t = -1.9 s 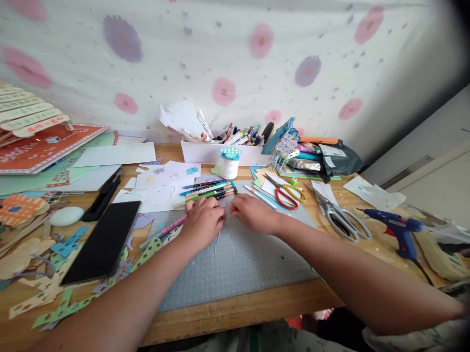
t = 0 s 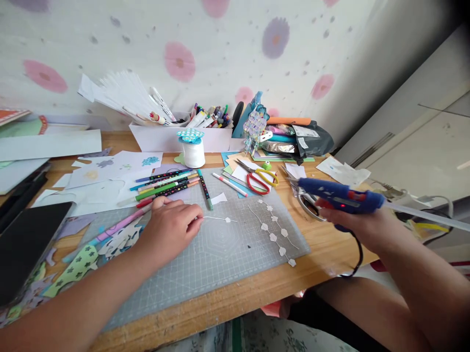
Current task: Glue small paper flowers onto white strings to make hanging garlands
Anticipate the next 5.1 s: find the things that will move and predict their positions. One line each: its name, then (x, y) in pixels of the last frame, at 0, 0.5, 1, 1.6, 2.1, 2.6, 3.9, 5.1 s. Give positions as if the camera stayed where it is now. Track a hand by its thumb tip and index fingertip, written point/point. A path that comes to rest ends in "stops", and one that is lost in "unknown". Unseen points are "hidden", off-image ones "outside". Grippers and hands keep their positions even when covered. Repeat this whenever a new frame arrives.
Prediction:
blue hot glue gun: (344, 198) (267, 209) (262, 215) (260, 215) (261, 216) (259, 217) (263, 213) (259, 215)
left hand: (199, 215)/(197, 223) (193, 211)/(193, 218) (189, 211)/(187, 220) (189, 213)/(188, 220) (193, 217)/(193, 217) (210, 231)/(223, 225) stops
right hand: (318, 209)/(318, 201) (264, 227)/(266, 224) (261, 230)/(265, 225) (262, 231)/(264, 226) (262, 232)/(262, 231) (260, 232)/(262, 232) (263, 230)/(265, 229) (261, 232)/(260, 229)

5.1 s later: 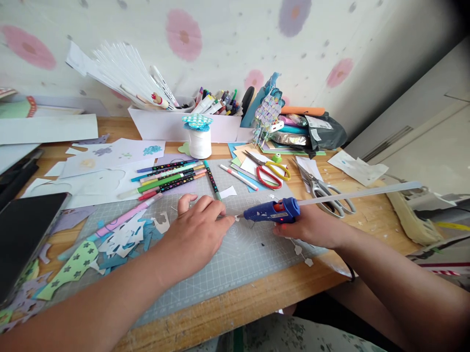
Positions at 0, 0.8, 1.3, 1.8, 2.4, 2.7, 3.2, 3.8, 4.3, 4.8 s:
blue hot glue gun: (275, 211) (377, 179) (411, 186) (392, 196) (384, 198) stops
white string with one paper flower: (236, 218) (235, 217) (227, 222) (229, 223) (226, 223) (225, 224) (224, 224) (197, 220) stops
black dotted pen with teal ends: (212, 181) (212, 181) (212, 181) (212, 181) (212, 181) (212, 181) (212, 181) (212, 181) (212, 181) (215, 168)
left hand: (218, 226)/(233, 224) (219, 227)/(236, 222) (218, 221)/(230, 223) (220, 223)/(227, 227) (216, 224)/(226, 228) (216, 225)/(225, 231) (212, 224)/(223, 230) (189, 197)/(194, 199) (190, 202)/(198, 206) (187, 201)/(196, 204)
right hand: (277, 229)/(275, 226) (340, 201)/(343, 199) (384, 193)/(392, 195) (373, 205)/(384, 212) (282, 239)/(265, 233) (246, 228)/(230, 227) (243, 228)/(235, 229) (246, 226)/(231, 228) (217, 201)/(216, 200) (231, 190)/(230, 191)

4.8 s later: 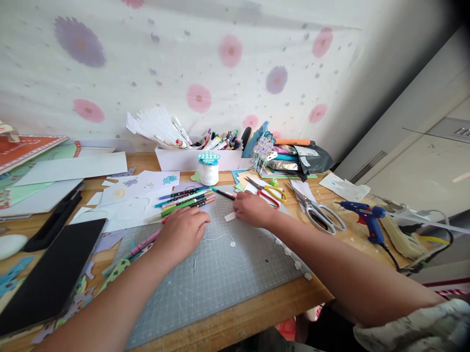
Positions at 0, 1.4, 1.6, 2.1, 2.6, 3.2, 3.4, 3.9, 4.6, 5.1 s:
small white paper scrap: (231, 216) (252, 250) (250, 247) (256, 261) stops
white marker with pink bands: (245, 200) (245, 200) (245, 200) (259, 175) (307, 261) (323, 245) (300, 246) (278, 243) stops
translucent marker cap: hidden hidden hidden hidden (267, 264) (254, 283) hidden hidden hidden hidden
left hand: (203, 222)/(210, 225) (239, 264)/(248, 259) (261, 295)/(260, 259) (258, 310)/(265, 277) (263, 282)/(262, 267) (262, 289)/(247, 313) (265, 304)/(258, 310) (252, 294)/(249, 300) (246, 299)/(248, 301) (246, 297)/(249, 296)
right hand: (238, 212)/(236, 213) (261, 234)/(260, 235) (259, 197)/(253, 196) (263, 186)/(249, 181) (310, 247)/(301, 261) (306, 238)/(302, 256) (279, 236)/(274, 246) (257, 237)/(269, 249) stops

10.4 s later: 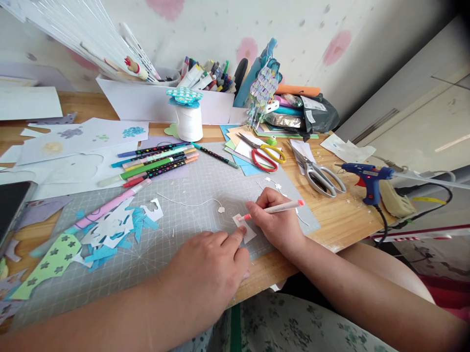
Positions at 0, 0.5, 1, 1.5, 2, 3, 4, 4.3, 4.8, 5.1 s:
small white paper scrap: (245, 228) (245, 228) (244, 228) (244, 228) (244, 228) (231, 225) stops
white marker with pink bands: (274, 209) (271, 212) (272, 209) (272, 209) (273, 209) (323, 193) (246, 190) (148, 204) (329, 208) (333, 205)
left hand: (239, 263)/(236, 265) (236, 264)/(234, 268) (234, 262)/(235, 266) (241, 264)/(236, 265) (239, 263)/(236, 267) (230, 249)/(235, 249) (195, 211)/(200, 221) unknown
right hand: (251, 204)/(263, 215) (245, 208)/(261, 218) (247, 205)/(261, 216) (249, 205)/(263, 214) (249, 205)/(263, 215) (287, 179)/(284, 180) (231, 179)/(236, 161) (100, 199)/(119, 175) (294, 194)/(290, 182) (299, 194)/(296, 185)

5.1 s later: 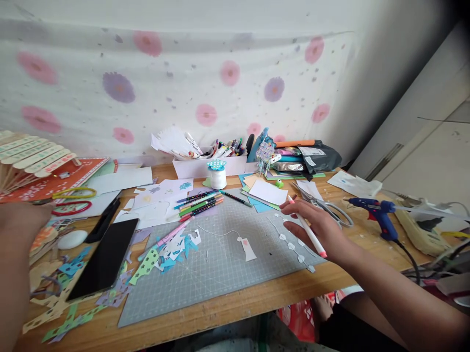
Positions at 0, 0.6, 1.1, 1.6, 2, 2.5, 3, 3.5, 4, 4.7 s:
white marker with pink bands: (308, 230) (301, 216) (288, 224) (277, 227) (266, 210) (288, 197) (273, 218) (300, 211) (270, 228) (269, 229)
translucent marker cap: hidden (246, 226) (246, 230) (245, 234) (240, 217) (244, 221) (248, 225) (244, 267) hidden hidden
red and yellow scissors bunch: (137, 206) (120, 198) (120, 198) (120, 198) (120, 198) (120, 198) hidden hidden hidden hidden
right hand: (286, 223)/(284, 216) (282, 219)/(285, 216) (270, 229)/(274, 226) (260, 236)/(266, 231) (275, 204)/(268, 208) (287, 204)/(281, 198) (283, 215)/(273, 218) (281, 211)/(282, 221) (252, 226)/(264, 232) (252, 228)/(262, 234)

